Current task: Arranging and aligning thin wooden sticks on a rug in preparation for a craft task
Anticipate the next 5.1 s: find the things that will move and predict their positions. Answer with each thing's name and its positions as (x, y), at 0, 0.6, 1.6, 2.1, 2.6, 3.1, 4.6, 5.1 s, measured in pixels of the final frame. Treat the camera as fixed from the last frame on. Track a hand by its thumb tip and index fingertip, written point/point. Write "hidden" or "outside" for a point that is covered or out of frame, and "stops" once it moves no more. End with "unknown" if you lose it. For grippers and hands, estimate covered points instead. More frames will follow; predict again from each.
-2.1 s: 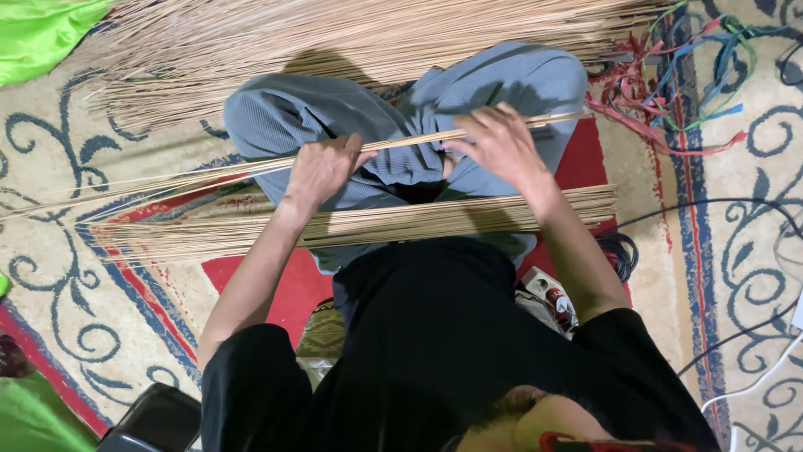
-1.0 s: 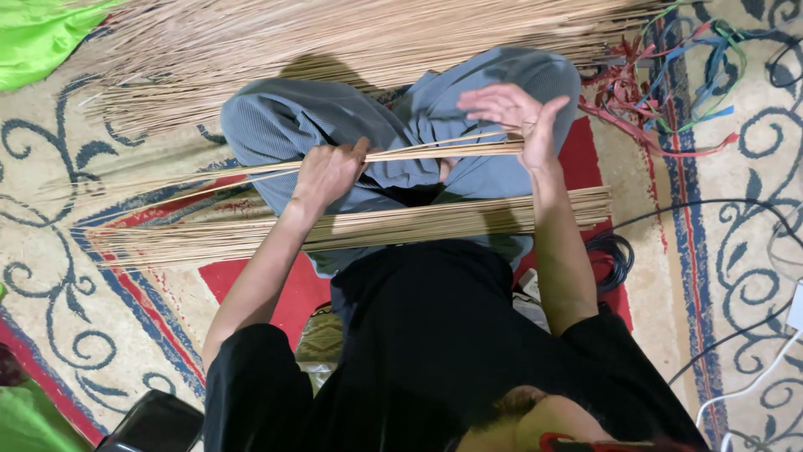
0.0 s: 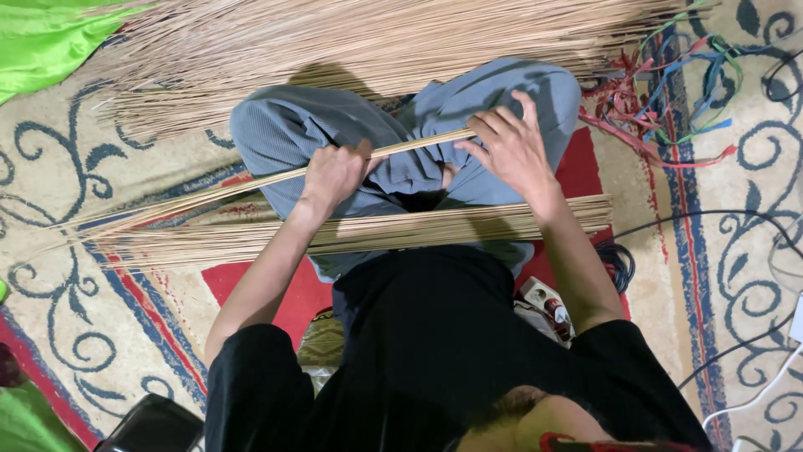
small bundle of thin wooden sticks: (305, 171) (315, 155) (351, 214) hidden hidden hidden hidden hidden
thick bundle of thin wooden sticks: (368, 234) (368, 234) (358, 231) (350, 233) (349, 234) (353, 220) stops
left hand: (378, 160)/(363, 157) (325, 159)/(303, 161) (349, 247)/(331, 209) (355, 256)/(340, 217) (367, 250)/(369, 222) (367, 219)/(363, 218) (366, 51)/(376, 26) (354, 10)/outside
right hand: (453, 144)/(465, 123) (520, 133)/(545, 116) (493, 206)/(508, 192) (477, 242)/(484, 199) (462, 225)/(467, 212) (474, 218)/(477, 205) (446, 33)/(444, 31) outside

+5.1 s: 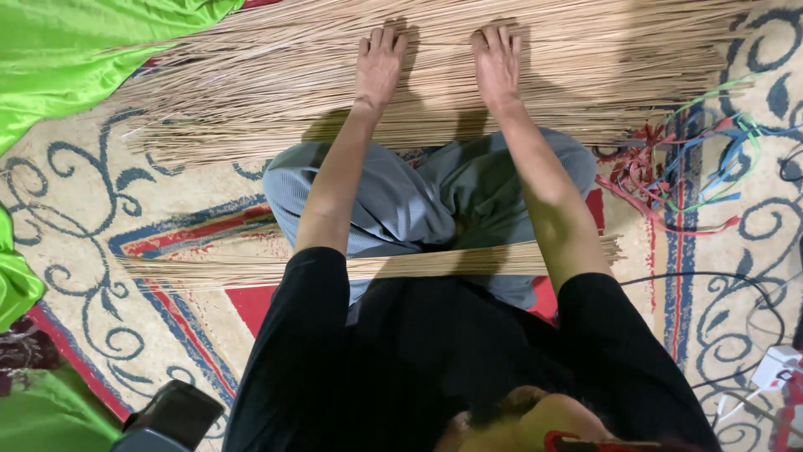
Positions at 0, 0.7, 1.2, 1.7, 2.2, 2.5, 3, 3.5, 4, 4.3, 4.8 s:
single thin wooden stick: hidden hidden (398, 198) (362, 255) (307, 280) (280, 288) (267, 270) (295, 244) (320, 213) (338, 201) (381, 202)
left hand: (381, 58)/(398, 37) (409, 82)/(413, 72) (412, 204)/(393, 215) (346, 253)/(347, 239) (363, 272)/(384, 262) (391, 281)/(425, 274) (382, 258)/(418, 258) (365, 236)/(406, 233) (367, 203)/(411, 207) (378, 190)/(416, 196) (400, 188)/(439, 187)
right hand: (487, 52)/(474, 38) (485, 87)/(490, 84) (527, 199)/(562, 216) (549, 272)/(538, 261) (541, 284)/(521, 269) (521, 288)/(491, 273) (522, 268)/(497, 256) (569, 244)/(545, 232) (554, 215)/(543, 205) (559, 200)/(527, 191) (550, 183)/(511, 183)

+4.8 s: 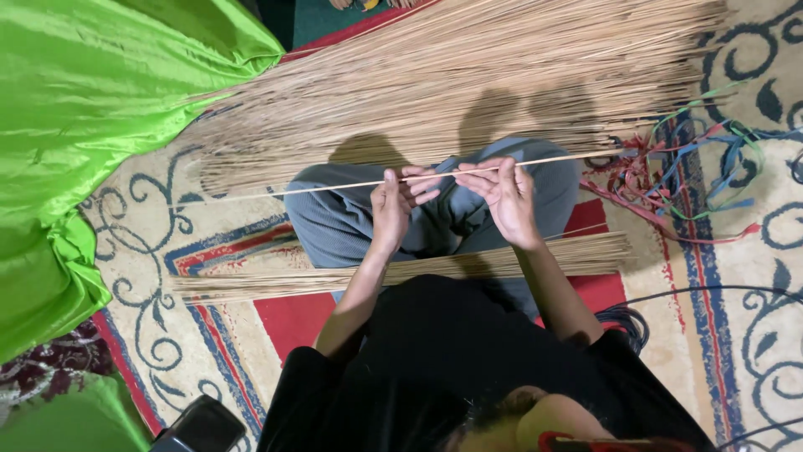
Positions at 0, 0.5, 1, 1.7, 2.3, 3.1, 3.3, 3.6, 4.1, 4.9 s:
single thin wooden stick: (370, 183) (363, 186) (362, 191) (355, 198) (360, 203) (352, 210) (345, 207) (347, 201) (351, 199) (366, 212)
left hand: (386, 171)/(422, 173) (365, 174)/(402, 175) (359, 183)/(391, 180) (319, 192)/(349, 176) (284, 198)/(315, 181) (275, 203)/(309, 190) (268, 203)/(301, 185) (257, 202)/(275, 168) (264, 200)/(277, 171) (386, 209)/(394, 204)
right hand: (513, 160)/(481, 165) (515, 170)/(485, 173) (485, 186)/(463, 188) (499, 191)/(475, 187) (555, 191)/(531, 180) (577, 195)/(557, 176) (581, 191)/(562, 169) (595, 189)/(585, 156) (600, 186)/(587, 160) (499, 202)/(501, 197)

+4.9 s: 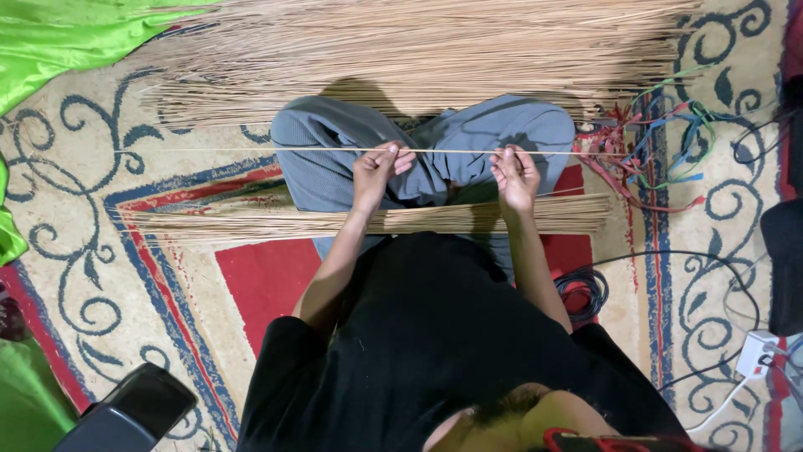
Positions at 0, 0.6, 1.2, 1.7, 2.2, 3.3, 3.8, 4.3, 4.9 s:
single thin wooden stick: hidden hidden hidden hidden (417, 22) (309, 123) (298, 122) (280, 111) (260, 147)
left hand: (395, 145)/(401, 142) (415, 143)/(415, 147) (392, 59)/(398, 50) (400, 69)/(404, 68) (415, 19)/(414, 20) (380, 118)/(396, 112) (387, 119)/(405, 114) (367, 122)/(394, 128) (389, 130)/(413, 131)
right hand: (507, 148)/(507, 144) (482, 139)/(479, 144) (476, 61)/(465, 59) (470, 67)/(461, 67) (499, 16)/(499, 20) (504, 120)/(506, 109) (510, 130)/(511, 118) (513, 127)/(492, 128) (488, 128)/(466, 125)

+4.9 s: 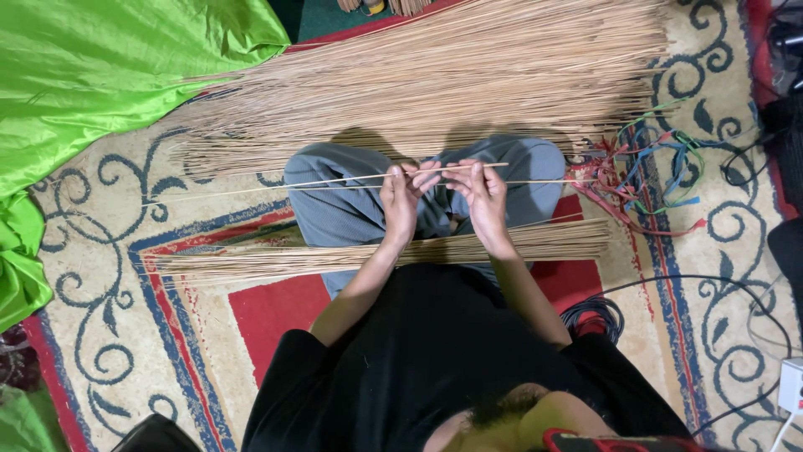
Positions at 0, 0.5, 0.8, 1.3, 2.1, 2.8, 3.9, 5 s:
single thin wooden stick: (276, 188) (269, 177) (277, 164) (301, 176) (332, 168) (364, 166) (398, 170) (415, 160)
left hand: (392, 168)/(414, 168) (389, 169)/(413, 174) (397, 168)/(421, 175) (372, 169)/(398, 165) (390, 165)/(414, 170) (369, 162)/(393, 171) (371, 161)/(396, 168) (328, 148)/(362, 158)
right hand: (482, 162)/(462, 161) (498, 163)/(476, 166) (506, 163)/(482, 171) (505, 161)/(489, 161) (494, 162)/(471, 166) (495, 163)/(475, 170) (492, 159)/(472, 165) (508, 147)/(491, 153)

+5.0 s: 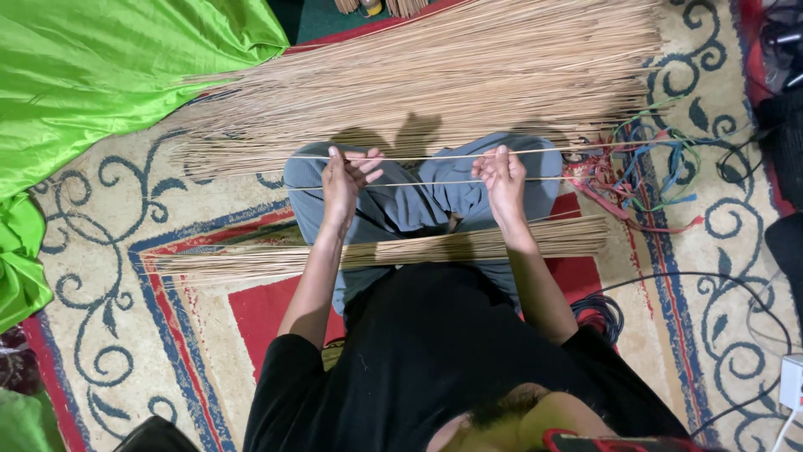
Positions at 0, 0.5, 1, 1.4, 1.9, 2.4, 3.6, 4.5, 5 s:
single thin wooden stick: (414, 158) (408, 163) (398, 175) (387, 185) stops
single thin wooden stick: hidden hidden hidden hidden hidden hidden hidden (409, 145) (331, 174)
left hand: (328, 147)/(361, 156) (301, 149)/(332, 161) (382, 172)/(387, 166) (367, 182)/(371, 182) (367, 181)/(374, 195) (393, 109)/(393, 115) (390, 90)/(390, 91) (337, 145)/(342, 138) (388, 163)/(405, 159)
right hand: (506, 144)/(489, 150) (504, 148)/(488, 154) (484, 162)/(472, 164) (519, 174)/(510, 175) (505, 169)/(495, 184) (493, 108)/(492, 116) (461, 79)/(469, 79) (541, 138)/(546, 136) (508, 160)/(492, 158)

